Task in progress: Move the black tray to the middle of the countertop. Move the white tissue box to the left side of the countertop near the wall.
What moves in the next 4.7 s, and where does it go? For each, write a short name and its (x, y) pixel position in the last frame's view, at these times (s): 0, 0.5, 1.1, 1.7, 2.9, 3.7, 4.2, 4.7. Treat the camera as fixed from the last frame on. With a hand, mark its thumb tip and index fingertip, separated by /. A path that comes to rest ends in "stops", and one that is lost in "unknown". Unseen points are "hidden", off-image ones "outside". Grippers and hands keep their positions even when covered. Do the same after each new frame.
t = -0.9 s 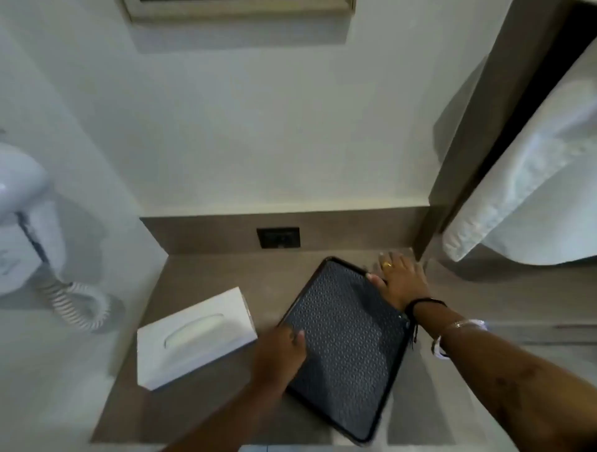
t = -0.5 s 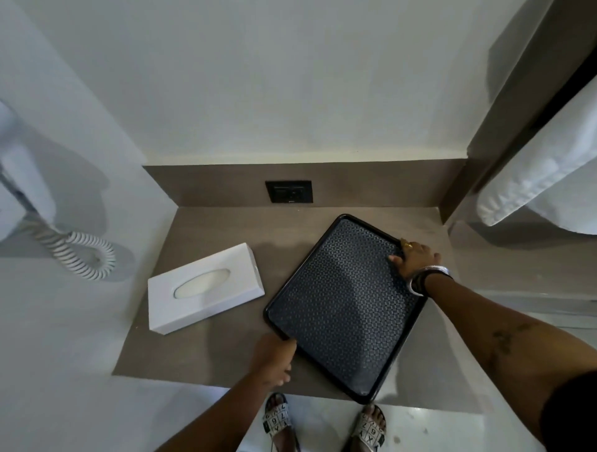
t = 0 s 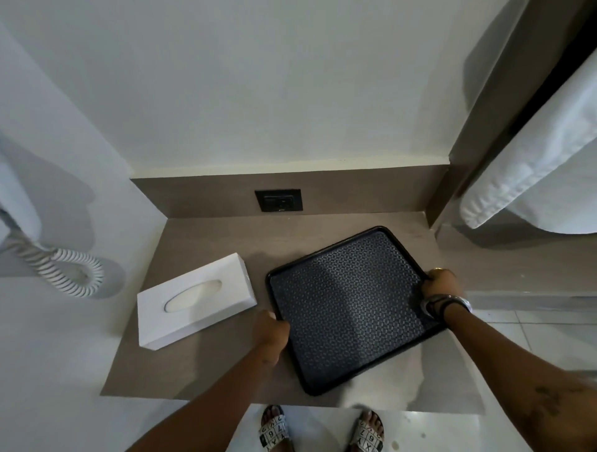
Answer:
black rectangular tray: (353, 308) (348, 302) (349, 300) (350, 293) (350, 258) stops
white tissue box: (194, 299) (194, 299) (194, 299) (194, 299) (194, 299) (195, 297) (172, 266) (165, 263)
left hand: (282, 326)/(282, 325) (283, 302)/(284, 302) (328, 373)/(315, 333) (331, 388)/(315, 342) (304, 313)/(285, 272) (203, 329)/(200, 264) (200, 271)/(156, 242) (197, 263)/(163, 243)
right hand: (428, 285)/(422, 285) (428, 318)/(424, 315) (390, 355)/(412, 331) (350, 387)/(371, 349) (312, 364)/(320, 323) (273, 374)/(281, 333) (276, 370)/(279, 331) (278, 369)/(280, 331)

